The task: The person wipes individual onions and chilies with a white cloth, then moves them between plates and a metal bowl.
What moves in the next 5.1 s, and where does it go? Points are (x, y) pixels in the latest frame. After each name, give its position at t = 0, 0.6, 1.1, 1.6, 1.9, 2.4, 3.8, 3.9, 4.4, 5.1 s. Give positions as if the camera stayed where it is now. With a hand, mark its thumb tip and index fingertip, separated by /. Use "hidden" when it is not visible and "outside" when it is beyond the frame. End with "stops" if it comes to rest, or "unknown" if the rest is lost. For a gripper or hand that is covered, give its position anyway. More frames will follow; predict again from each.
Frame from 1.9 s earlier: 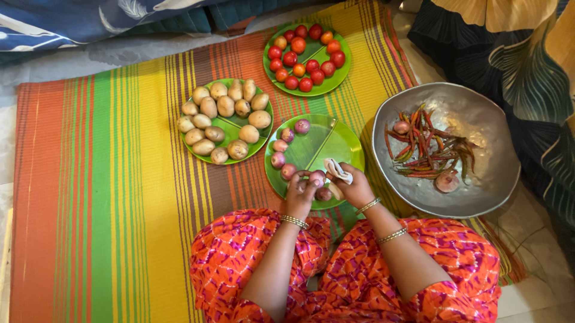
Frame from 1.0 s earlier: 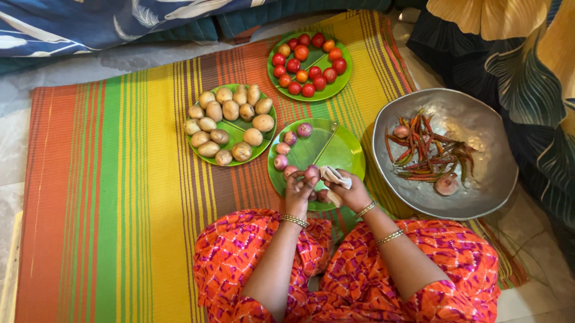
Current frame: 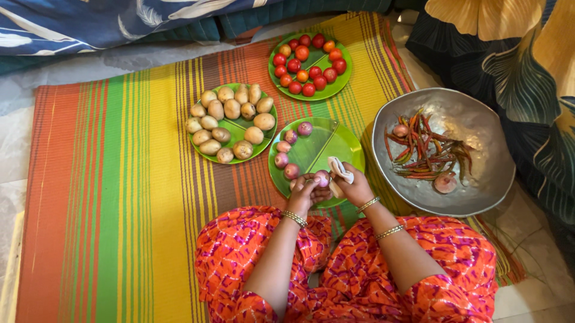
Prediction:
white cloth: (340, 172) (340, 169) (353, 165) (353, 166) (353, 166) (348, 169) (339, 175) (339, 175) (347, 177) (341, 170)
small red onion: (322, 179) (327, 173) (339, 169) (342, 168) (342, 167) (337, 166) (328, 165) (329, 165) (338, 169) (331, 180)
left hand: (316, 178)/(318, 177) (314, 174)/(322, 174) (305, 174)/(309, 175) (313, 186)/(310, 189) (311, 188)/(308, 192) (308, 186)/(304, 190) (305, 185)/(302, 187) (304, 184)/(302, 188) (306, 183)/(302, 187) (335, 193)/(325, 178)
right hand: (334, 178)/(334, 170) (329, 178)/(331, 163) (346, 167)/(346, 151) (354, 157)/(349, 149) (355, 157)/(347, 152) (352, 158)/(343, 151) (355, 156)/(330, 153) (355, 156)/(331, 153) (360, 155)/(339, 154) (333, 170)/(330, 171)

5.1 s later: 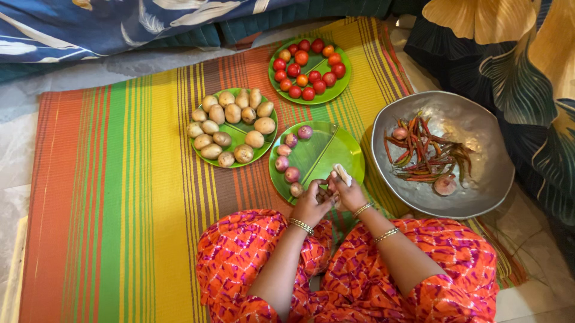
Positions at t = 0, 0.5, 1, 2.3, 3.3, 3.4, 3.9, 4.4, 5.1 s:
white cloth: (341, 176) (341, 177) (338, 178) (340, 177) (348, 174) (349, 173) (353, 171) (353, 171) (340, 175)
small red onion: (332, 186) (332, 188) (325, 186) (310, 181) (303, 176) (302, 176) (294, 175) (292, 187) (301, 185)
left hand: (336, 199)/(325, 184) (338, 200)/(329, 183) (336, 194)/(325, 181) (310, 179)/(313, 173) (289, 175)/(308, 176) (289, 175)/(309, 176) (283, 174)/(305, 173) (286, 179)/(301, 185) (291, 176)/(312, 186)
right hand: (333, 175)/(330, 176) (339, 172)/(332, 169) (332, 179)/(329, 176) (329, 182)/(329, 178) (337, 175)/(338, 172) (338, 174)/(340, 171) (343, 170)/(345, 168) (343, 170)/(345, 168) (340, 173)/(339, 158)

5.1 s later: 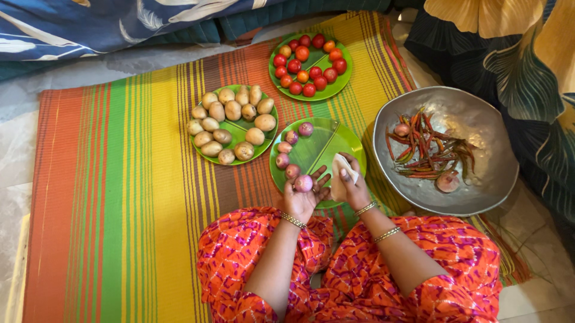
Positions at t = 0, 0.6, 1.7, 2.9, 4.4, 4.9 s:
white cloth: (342, 173) (335, 186) (343, 196) (344, 189) (365, 189) (349, 209)
small red onion: (303, 183) hidden (337, 217) (366, 236) (346, 236) (346, 236)
left hand: (292, 174)/(313, 184) (319, 183)/(334, 197) (318, 182)/(320, 197) (306, 183)/(308, 196) (289, 186)/(273, 183) (278, 178)/(274, 171)
right hand: (342, 170)/(341, 155) (325, 185)/(327, 179) (332, 180)/(321, 182) (344, 197)/(344, 179) (361, 176)/(366, 181) (340, 199)/(339, 204)

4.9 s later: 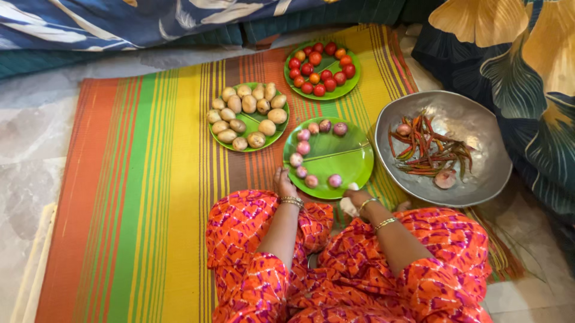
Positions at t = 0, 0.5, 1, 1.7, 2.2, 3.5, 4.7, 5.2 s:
white cloth: (349, 201) (342, 205) (327, 182) (335, 155) (335, 154) (339, 162) (345, 180) (369, 156)
small red onion: (335, 181) (335, 181) (329, 149) (323, 118) (322, 120) (325, 135) stops
small red onion: (311, 181) (304, 176) hidden hidden hidden (315, 133) (312, 139) (312, 139)
left hand: (285, 166)/(282, 162) (310, 181)/(298, 166) (312, 183)/(314, 173) (317, 152)/(318, 143) (316, 151)/(317, 139) (317, 155)/(309, 139) (307, 179)/(307, 166) (327, 180)/(327, 167)
right hand: (341, 191)/(340, 196) (332, 198)/(336, 201) (325, 189)/(323, 175) (326, 155)/(335, 144) (325, 152)/(336, 143) (338, 149)/(340, 149) (340, 168)/(344, 168) (371, 143)/(369, 144)

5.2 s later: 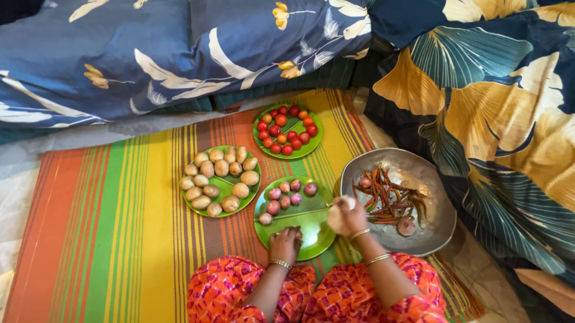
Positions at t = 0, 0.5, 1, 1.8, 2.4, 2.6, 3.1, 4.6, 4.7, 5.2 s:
white cloth: (339, 214) (390, 197) (396, 198) (360, 202) (360, 198) (360, 200) (327, 225) (307, 262) (308, 263) (308, 255)
small pinkish-brown onion: (365, 182) (365, 182) (365, 182) hidden hidden hidden hidden (292, 247) (293, 246) (294, 241)
left hand: (300, 240)/(300, 227) (306, 210)/(305, 207) (303, 209)/(303, 197) (304, 208)/(299, 195) (298, 218)/(293, 203) (297, 215)/(290, 200) (301, 245)/(297, 234) (303, 256)/(290, 229) (303, 254)/(290, 228) (302, 249)/(295, 236)
right hand: (339, 200)/(337, 200) (396, 182)/(399, 181) (398, 184)/(402, 184) (358, 197)/(364, 185) (359, 190)/(371, 182) (359, 192)/(367, 186) (329, 209)/(328, 217) (299, 235)/(294, 241) (302, 233)/(299, 242) (308, 227)/(303, 238)

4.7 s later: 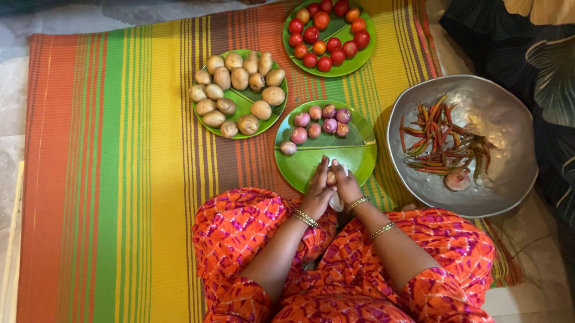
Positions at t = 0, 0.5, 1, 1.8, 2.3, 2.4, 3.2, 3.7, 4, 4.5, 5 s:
left hand: (335, 186)/(325, 156) (335, 180)/(329, 166) (326, 182)/(323, 166) (337, 186)/(332, 169) (323, 174)/(328, 167) (320, 172)/(326, 167) (329, 176)/(329, 170) (319, 172)/(325, 167) (323, 176)/(330, 174) (320, 174)/(324, 173) (331, 181)/(330, 164)
right hand: (336, 164)/(329, 172) (344, 158)/(335, 169) (326, 169)/(327, 167) (342, 159)/(337, 171) (333, 165)/(327, 171) (327, 169)/(325, 172) (332, 165)/(331, 168) (323, 175)/(324, 169) (335, 164)/(329, 170) (325, 172)/(321, 173) (333, 165)/(329, 164)

